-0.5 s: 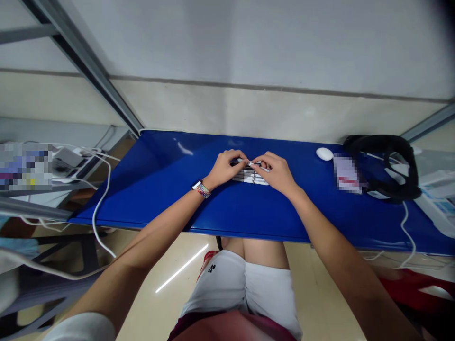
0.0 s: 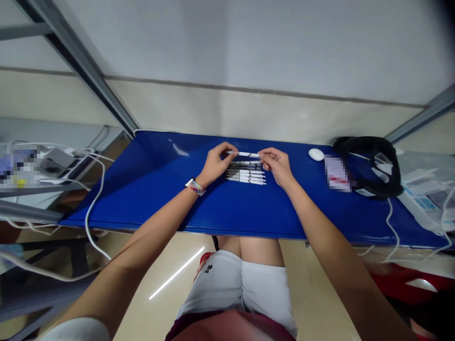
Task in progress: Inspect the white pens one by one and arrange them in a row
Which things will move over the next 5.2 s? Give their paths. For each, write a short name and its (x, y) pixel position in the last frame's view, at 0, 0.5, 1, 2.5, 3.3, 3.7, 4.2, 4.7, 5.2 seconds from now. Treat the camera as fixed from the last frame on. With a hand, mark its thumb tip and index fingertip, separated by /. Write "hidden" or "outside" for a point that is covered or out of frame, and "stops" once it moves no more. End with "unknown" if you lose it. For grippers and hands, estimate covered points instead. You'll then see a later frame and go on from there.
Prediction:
left hand: (237, 153)/(238, 154) (236, 148)/(232, 160) (238, 152)/(235, 152) (229, 145)/(228, 151) (227, 140)/(227, 157) (240, 153)/(236, 159) (236, 147)/(237, 149) (239, 155)/(241, 150) (238, 155)/(240, 151)
right hand: (260, 154)/(260, 155) (257, 156)/(258, 154) (262, 152)/(262, 151) (275, 150)/(274, 148) (276, 150)/(274, 148) (265, 152)/(265, 149) (264, 150)/(264, 150) (261, 153)/(261, 152) (260, 153)/(260, 152)

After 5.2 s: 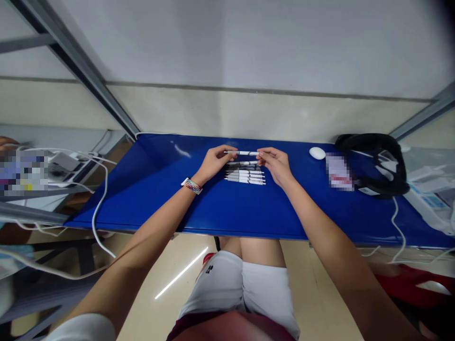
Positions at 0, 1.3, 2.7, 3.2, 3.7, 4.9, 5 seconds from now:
white pen with grey grip: (245, 152) (249, 150) (251, 150) (252, 150) (245, 153) (244, 163) (244, 163)
right hand: (258, 153)/(259, 152) (269, 147)/(265, 145) (272, 142)/(268, 144) (275, 140)/(266, 144) (260, 155)/(256, 153) (253, 164)/(248, 157) (252, 164)/(248, 158)

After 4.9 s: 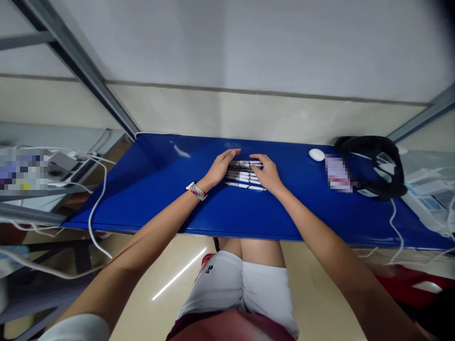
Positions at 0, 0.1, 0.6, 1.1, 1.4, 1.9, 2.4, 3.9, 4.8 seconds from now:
white pen with grey grip: (245, 186) (245, 186) (245, 186) (245, 184) (240, 189) (246, 173) (246, 155) (246, 154) (251, 150)
left hand: (235, 151)/(243, 152) (236, 152)/(244, 155) (235, 153)/(241, 162) (232, 151)/(237, 160) (231, 149)/(236, 159) (240, 157)/(242, 166) (235, 154)/(236, 156) (230, 145)/(225, 166) (227, 144)/(226, 154)
right hand: (253, 165)/(248, 158) (253, 166)/(248, 159) (251, 167)/(246, 164) (240, 182)/(241, 184) (237, 191)/(233, 190) (244, 173)/(238, 169) (259, 154)/(258, 154) (261, 153)/(261, 151) (276, 149)/(274, 148)

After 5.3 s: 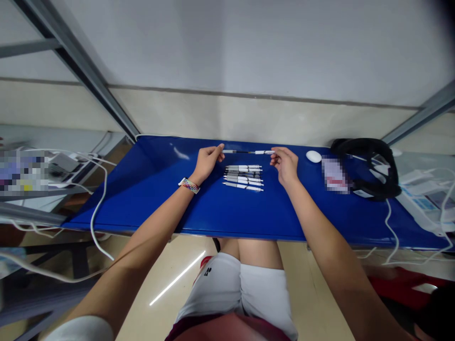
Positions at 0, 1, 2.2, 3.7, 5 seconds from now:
left hand: (224, 144)/(224, 159) (224, 144)/(222, 161) (234, 154)/(228, 161) (234, 156)/(235, 160) (237, 156)/(234, 153)
right hand: (275, 150)/(273, 150) (273, 151)/(272, 151) (258, 155)/(257, 155) (258, 156)/(257, 155) (270, 144)/(263, 147)

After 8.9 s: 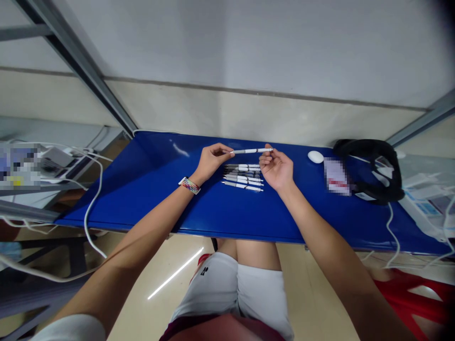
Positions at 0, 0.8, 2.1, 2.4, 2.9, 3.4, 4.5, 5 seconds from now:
white pen with grey grip: (252, 151) (253, 150) (244, 165) stops
white pen with grey grip: (242, 186) (242, 186) (242, 186) (242, 186) (242, 186) (242, 186) (236, 192) (248, 171)
left hand: (236, 155)/(233, 153) (236, 154)/(233, 153) (229, 162)/(230, 165) (229, 162)/(229, 165) (232, 158)/(233, 157) (233, 155)/(236, 159) (225, 150)/(229, 156) (225, 146)/(233, 156)
right hand: (272, 148)/(270, 144) (274, 146)/(269, 144) (262, 164)/(256, 165) (261, 165)/(255, 166) (255, 161)/(252, 158) (250, 164)/(246, 162) (233, 195)/(234, 193) (245, 168)/(247, 171)

